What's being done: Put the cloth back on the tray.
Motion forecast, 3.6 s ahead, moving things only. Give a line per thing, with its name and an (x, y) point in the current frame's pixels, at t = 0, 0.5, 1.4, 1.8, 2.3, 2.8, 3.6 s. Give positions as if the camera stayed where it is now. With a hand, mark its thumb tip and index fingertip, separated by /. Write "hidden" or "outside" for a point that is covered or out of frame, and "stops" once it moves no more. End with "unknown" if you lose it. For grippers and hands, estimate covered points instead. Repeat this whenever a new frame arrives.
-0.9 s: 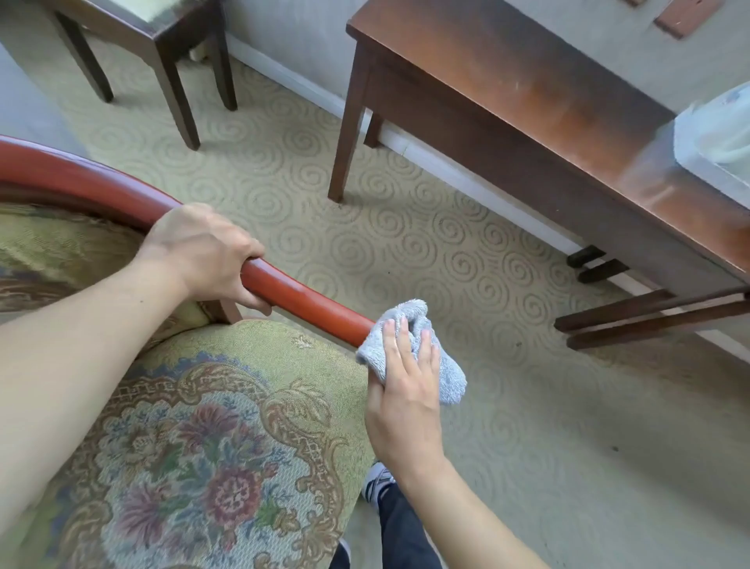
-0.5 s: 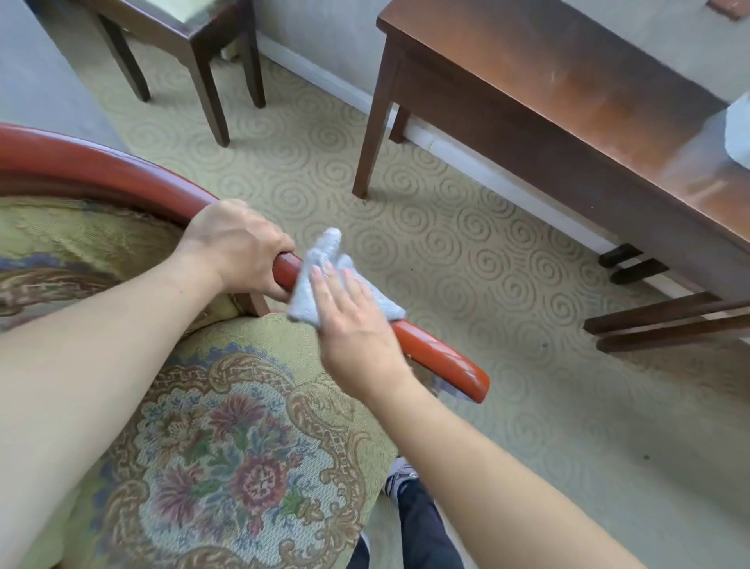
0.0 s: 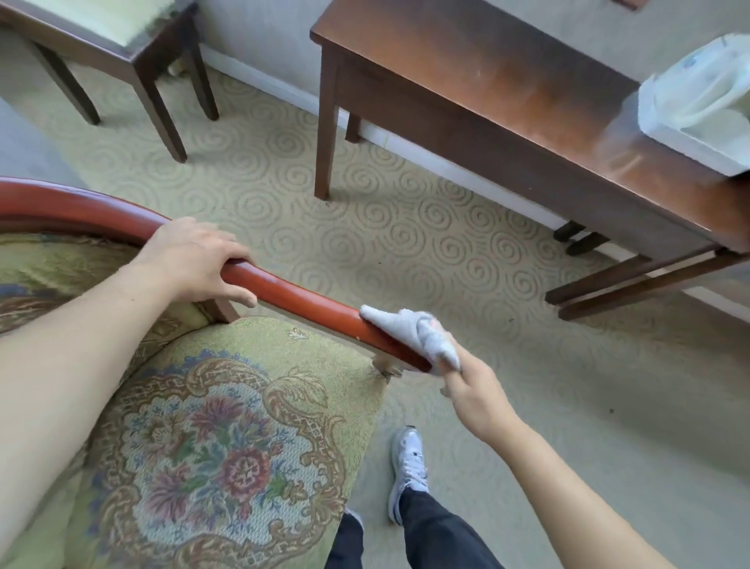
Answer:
light grey cleaning cloth: (416, 333) (712, 341) outside outside outside outside (717, 137)
left hand: (267, 302)/(251, 267) (746, 297)/(709, 307) outside outside outside outside (703, 146)/(709, 114)
right hand: (435, 354)/(427, 319) (723, 293)/(682, 280) outside outside outside outside (715, 147)/(723, 123)

